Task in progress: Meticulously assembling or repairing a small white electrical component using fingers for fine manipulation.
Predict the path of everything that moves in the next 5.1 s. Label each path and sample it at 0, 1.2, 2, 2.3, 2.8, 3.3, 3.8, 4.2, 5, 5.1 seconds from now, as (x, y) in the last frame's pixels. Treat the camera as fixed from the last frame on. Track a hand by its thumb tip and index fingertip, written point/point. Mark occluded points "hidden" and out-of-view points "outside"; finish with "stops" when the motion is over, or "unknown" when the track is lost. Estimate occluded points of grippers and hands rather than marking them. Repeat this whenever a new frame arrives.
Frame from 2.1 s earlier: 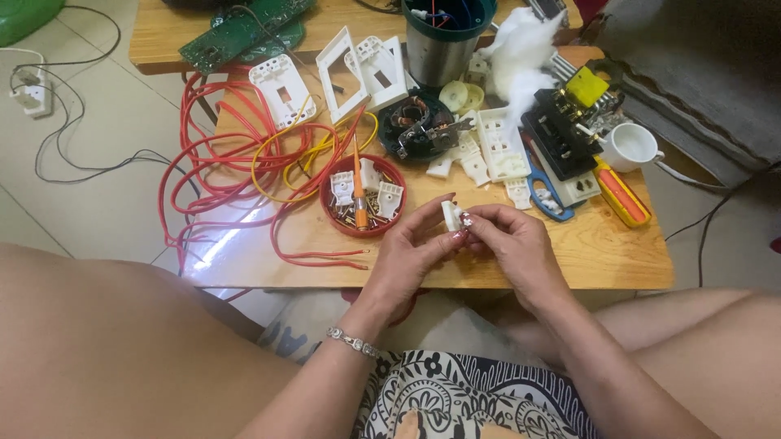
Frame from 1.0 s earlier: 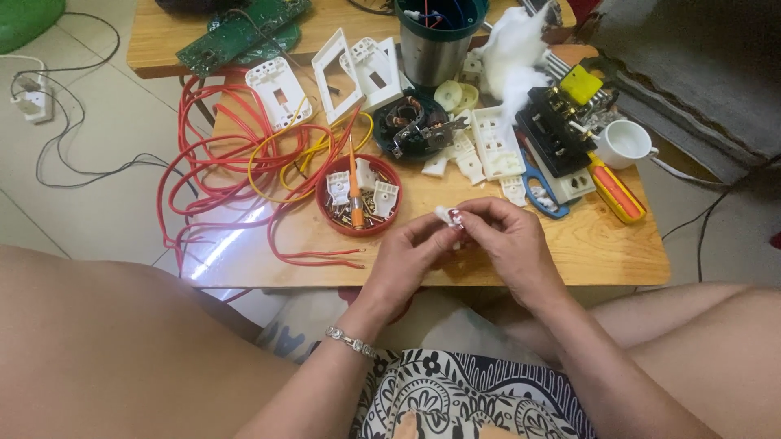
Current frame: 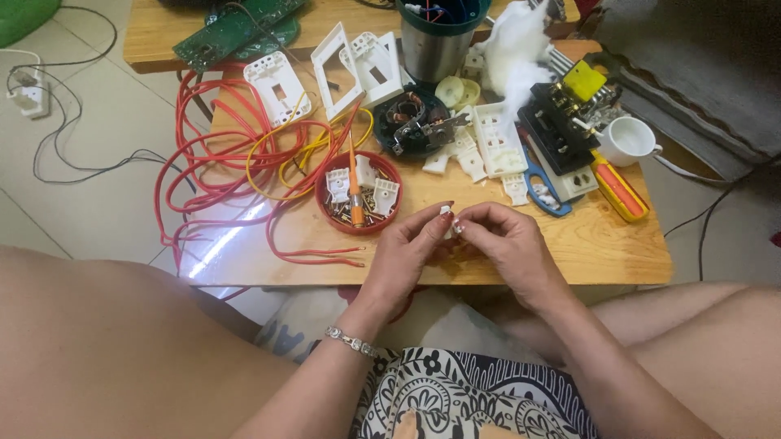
left hand: (447, 218)/(446, 205) (440, 209)/(446, 202) (453, 225)/(448, 205) (462, 238)/(449, 198) (465, 243)/(449, 194) (450, 222)/(443, 194) (449, 225)/(446, 196) stops

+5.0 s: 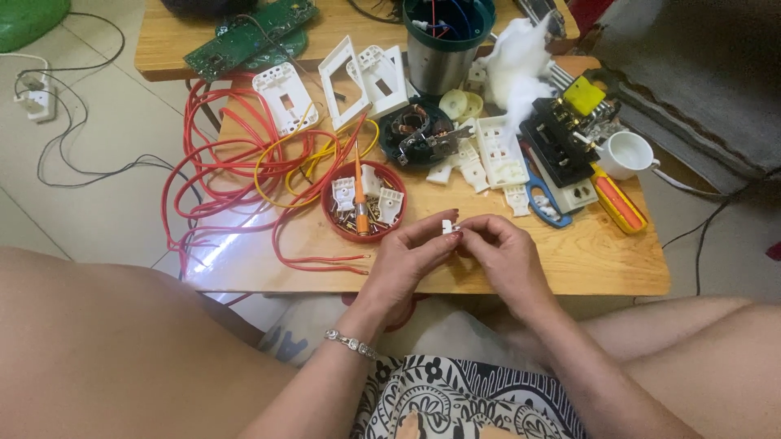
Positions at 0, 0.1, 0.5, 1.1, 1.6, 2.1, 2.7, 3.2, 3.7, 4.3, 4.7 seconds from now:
small white plastic electrical component: (448, 227) (444, 225) (435, 217) (439, 218) (433, 215) (432, 215) (447, 215) (441, 213) (443, 217) (447, 218) (441, 218)
left hand: (460, 240)/(451, 212) (458, 237)/(450, 210) (450, 225)/(441, 206) (453, 225)/(447, 209) (447, 218)/(441, 207) (446, 217)/(441, 204) (454, 224)/(452, 206) (446, 219)/(448, 204) (439, 218)/(447, 207) (448, 228)/(448, 206) (453, 226)/(448, 201)
right hand: (459, 237)/(454, 232) (456, 239)/(454, 234) (452, 240)/(446, 236) (457, 236)/(455, 231) (452, 237)/(447, 224) (453, 232)/(446, 221) (459, 224)/(452, 216) (455, 221)/(451, 215) (457, 227)/(451, 218) (459, 226)/(455, 219) (458, 231)/(456, 224)

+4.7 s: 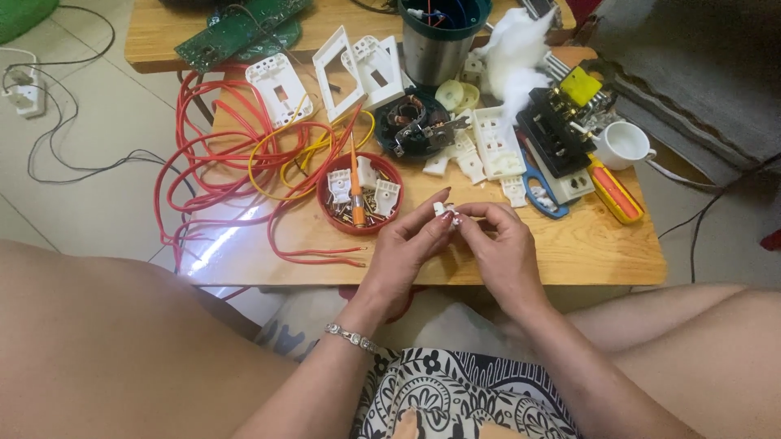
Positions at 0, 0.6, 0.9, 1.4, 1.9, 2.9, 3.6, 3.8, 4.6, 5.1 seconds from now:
small white plastic electrical component: (439, 210) (443, 217) (447, 219) (449, 224) (444, 221) (440, 217) (435, 214) (436, 216) (442, 220) (445, 213)
small white cotton wad: hidden hidden hidden (455, 215) (452, 212) (451, 215) (455, 228) (459, 215) (450, 208) (439, 206)
left hand: (452, 218)/(446, 193) (456, 228)/(446, 196) (458, 234)/(441, 193) (460, 241)/(444, 196) (457, 238)/(441, 196) (456, 227)/(443, 198) (451, 220)/(436, 192) (455, 222)/(448, 199) stops

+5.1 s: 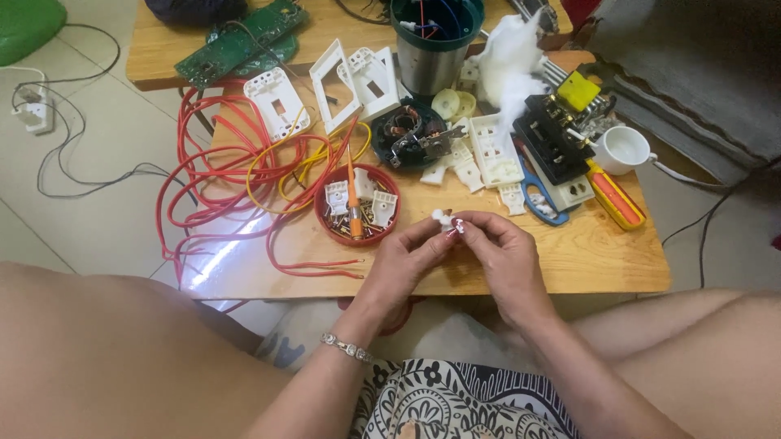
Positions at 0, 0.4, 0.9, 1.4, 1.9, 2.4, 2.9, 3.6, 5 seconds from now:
small white cotton wad: (438, 215) (433, 216) (440, 210) (453, 212) (451, 214) (455, 212) (456, 213) (445, 246) (451, 222)
left hand: (459, 236)/(448, 215) (455, 230)/(445, 207) (456, 231)/(442, 214) (456, 237)/(447, 211) (452, 234)/(447, 215) (462, 246)/(447, 207) (456, 242)/(446, 207) (440, 223)/(441, 213) (445, 232)/(447, 208)
right hand: (459, 225)/(451, 217) (456, 224)/(445, 218) (458, 223)/(448, 217) (458, 229)/(450, 226) (457, 230)/(451, 227) (460, 228)/(456, 226) (462, 229)/(456, 230) (448, 238)/(445, 239) (454, 235)/(449, 237)

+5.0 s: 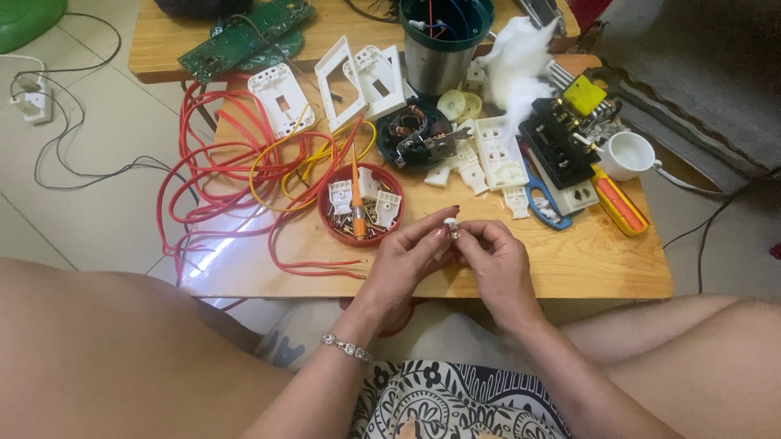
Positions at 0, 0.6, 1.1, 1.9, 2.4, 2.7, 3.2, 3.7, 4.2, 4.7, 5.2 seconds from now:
left hand: (447, 233)/(449, 209) (458, 242)/(453, 207) (460, 243)/(453, 211) (460, 239)/(450, 209) (451, 232)/(447, 217) (454, 236)/(449, 220) (459, 242)/(452, 224) (465, 241)/(450, 209) (466, 247)/(454, 210) (463, 249)/(451, 211) (468, 254)/(459, 214)
right hand: (456, 236)/(451, 238) (461, 232)/(455, 232) (463, 231)/(455, 230) (460, 228)/(456, 222) (458, 231)/(451, 222) (462, 233)/(454, 224) (462, 234)/(457, 227) (468, 230)/(464, 225) (465, 234)/(461, 227) (465, 231)/(462, 224) (467, 234)/(467, 231)

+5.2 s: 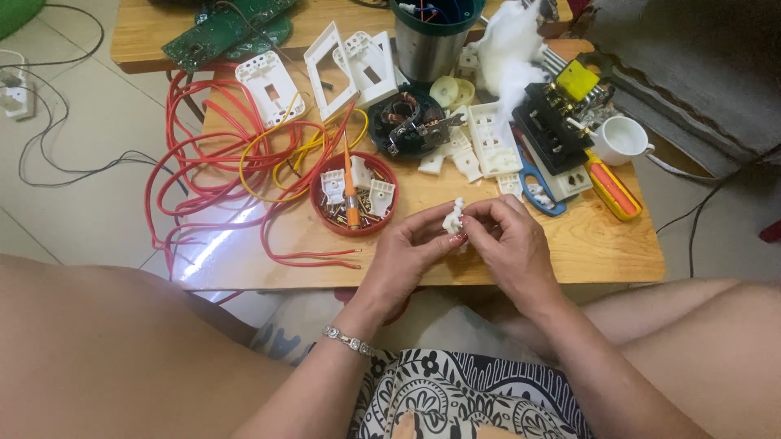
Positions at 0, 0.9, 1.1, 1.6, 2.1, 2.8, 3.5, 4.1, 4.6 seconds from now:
left hand: (466, 243)/(455, 203) (464, 240)/(452, 201) (463, 241)/(451, 201) (464, 242)/(450, 202) (454, 225)/(447, 194) (453, 224)/(446, 198) (459, 231)/(441, 193) stops

